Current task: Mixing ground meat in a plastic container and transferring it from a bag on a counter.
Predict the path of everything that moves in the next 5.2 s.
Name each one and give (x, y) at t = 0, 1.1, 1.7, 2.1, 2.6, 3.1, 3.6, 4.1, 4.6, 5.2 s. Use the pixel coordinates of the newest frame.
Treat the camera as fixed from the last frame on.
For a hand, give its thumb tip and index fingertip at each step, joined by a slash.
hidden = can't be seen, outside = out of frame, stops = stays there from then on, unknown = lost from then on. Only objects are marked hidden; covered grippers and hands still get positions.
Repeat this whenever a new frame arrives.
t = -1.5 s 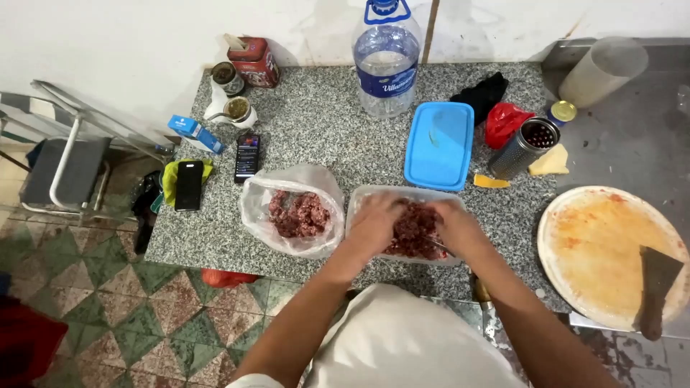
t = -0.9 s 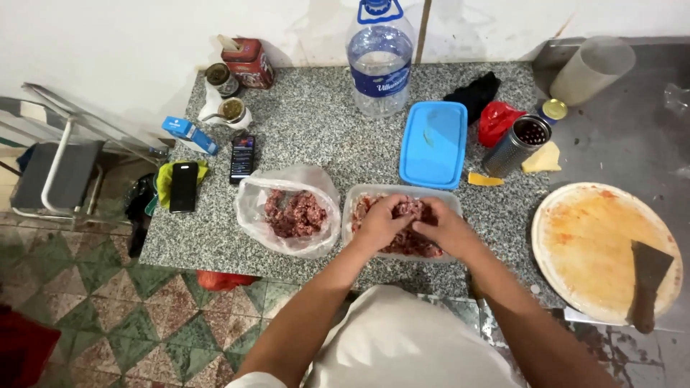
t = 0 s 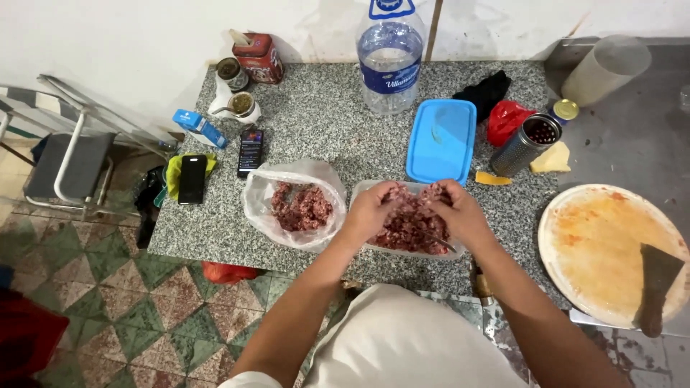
left hand: (404, 204)/(403, 187) (398, 222)/(397, 211) (379, 218)/(392, 207) (378, 231)/(374, 230) (399, 221)/(404, 204) (390, 212)/(397, 202) (384, 210)/(394, 199) (402, 206)/(404, 194) (397, 209)/(405, 201) (415, 216)/(417, 208)
right hand: (430, 206)/(431, 192) (396, 220)/(408, 203) (415, 220)/(414, 202) (419, 218)/(427, 203) (410, 229)/(410, 210) (402, 220)/(411, 210) (411, 223)/(410, 202) (421, 202)/(423, 188) (430, 218)/(430, 204) (431, 223)/(431, 207)

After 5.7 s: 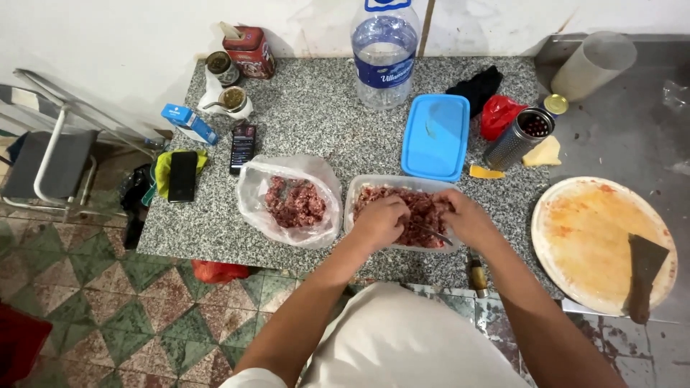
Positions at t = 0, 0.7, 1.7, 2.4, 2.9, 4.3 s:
translucent plastic bag of ground meat: (290, 200) (290, 200) (290, 200) (290, 200) (290, 200) (275, 201)
left hand: (402, 223)/(408, 217) (394, 210)/(405, 202) (391, 215)/(390, 211) (380, 215)/(381, 214) (377, 218)/(381, 216) (236, 183)/(221, 165)
right hand: (445, 216)/(433, 200) (439, 194)/(435, 201) (433, 209)/(437, 205) (425, 217)/(418, 206) (444, 215)/(438, 210) (300, 180)/(302, 183)

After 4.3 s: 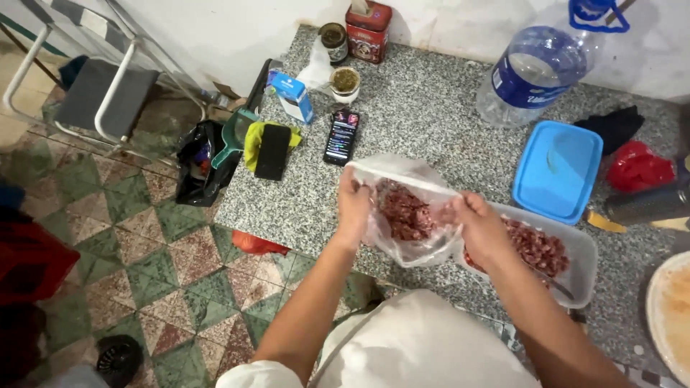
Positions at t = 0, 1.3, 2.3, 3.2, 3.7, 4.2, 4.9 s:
handful of ground meat: hidden hidden (415, 218) (401, 212) (396, 198) (506, 232) (557, 250)
left hand: (371, 182)/(351, 156) (418, 192)/(414, 181) (407, 229)/(400, 220) (420, 222)/(415, 201) (412, 222)/(412, 181) (499, 255)/(522, 211) (546, 247)/(547, 231)
right hand: (449, 197)/(446, 199) (429, 259)/(427, 260) (397, 250)/(418, 243) (398, 227)/(407, 214) (395, 204)/(399, 183) (504, 222)/(511, 218) (569, 245)/(576, 241)

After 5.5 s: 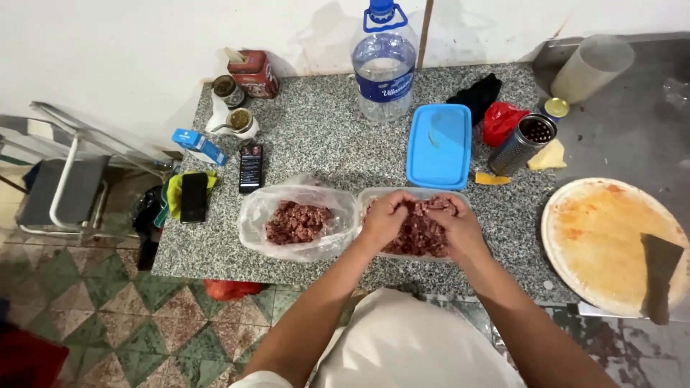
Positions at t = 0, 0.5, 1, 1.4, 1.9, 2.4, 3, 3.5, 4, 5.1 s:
handful of ground meat: (423, 212) (414, 215) (409, 215) (409, 216) (422, 217) (440, 218) (450, 220) (431, 216) (414, 215) (409, 212)
left hand: (405, 209)/(416, 200) (392, 216)/(405, 206) (398, 208)/(404, 207) (400, 222)/(410, 203) (396, 219)/(405, 213) (427, 216)/(441, 202) (430, 217)/(436, 216) (423, 228)/(430, 209) (384, 213)/(400, 204) (387, 212)/(398, 209)
right hand: (428, 208)/(440, 193) (417, 216)/(429, 203) (396, 218)/(418, 204) (396, 218)/(414, 199) (436, 220)/(438, 200) (425, 218)/(437, 202) (445, 215)/(458, 205) (426, 206)/(430, 203) (408, 221)/(423, 203) (402, 214)/(411, 197)

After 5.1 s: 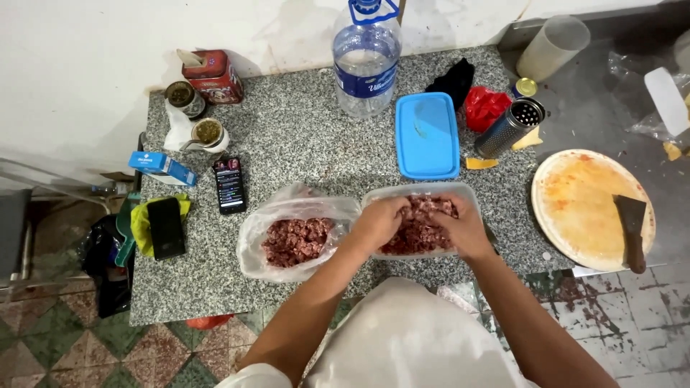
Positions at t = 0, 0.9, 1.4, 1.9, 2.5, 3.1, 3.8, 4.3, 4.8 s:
left hand: (399, 214)/(408, 210) (404, 212)/(405, 212) (418, 230)/(416, 214) (406, 225)/(412, 206) (414, 230)/(421, 213) (418, 220)/(424, 210) (419, 220)/(417, 207) (408, 220)/(416, 204) (412, 213)/(414, 202)
right hand: (424, 217)/(428, 198) (420, 223)/(431, 205) (413, 223)/(415, 205) (413, 228)/(424, 206) (424, 229)/(430, 204) (422, 231)/(421, 205) (419, 218)/(423, 204) (424, 213)/(431, 206) (413, 223)/(427, 206)

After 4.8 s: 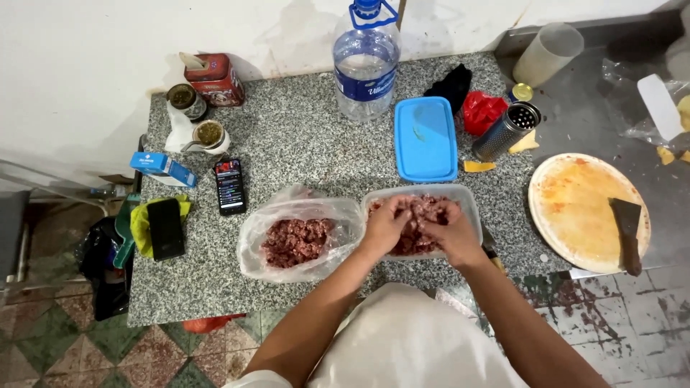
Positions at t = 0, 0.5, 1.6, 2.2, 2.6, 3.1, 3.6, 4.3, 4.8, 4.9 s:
left hand: (411, 214)/(413, 202) (414, 224)/(415, 210) (406, 217)/(408, 217) (412, 214)/(408, 205) (418, 227)/(416, 212) (407, 220)/(413, 212) (410, 217)/(410, 210) (417, 223)/(420, 204) (412, 211)/(412, 206) (420, 222)/(418, 207)
right hand: (412, 223)/(425, 206) (414, 228)/(421, 211) (424, 214)/(426, 206) (411, 207)/(427, 202) (410, 222)/(418, 210) (417, 220)/(415, 200) (426, 215)/(428, 214) (416, 210)/(425, 202) (423, 230)/(420, 206) (423, 229)/(421, 207)

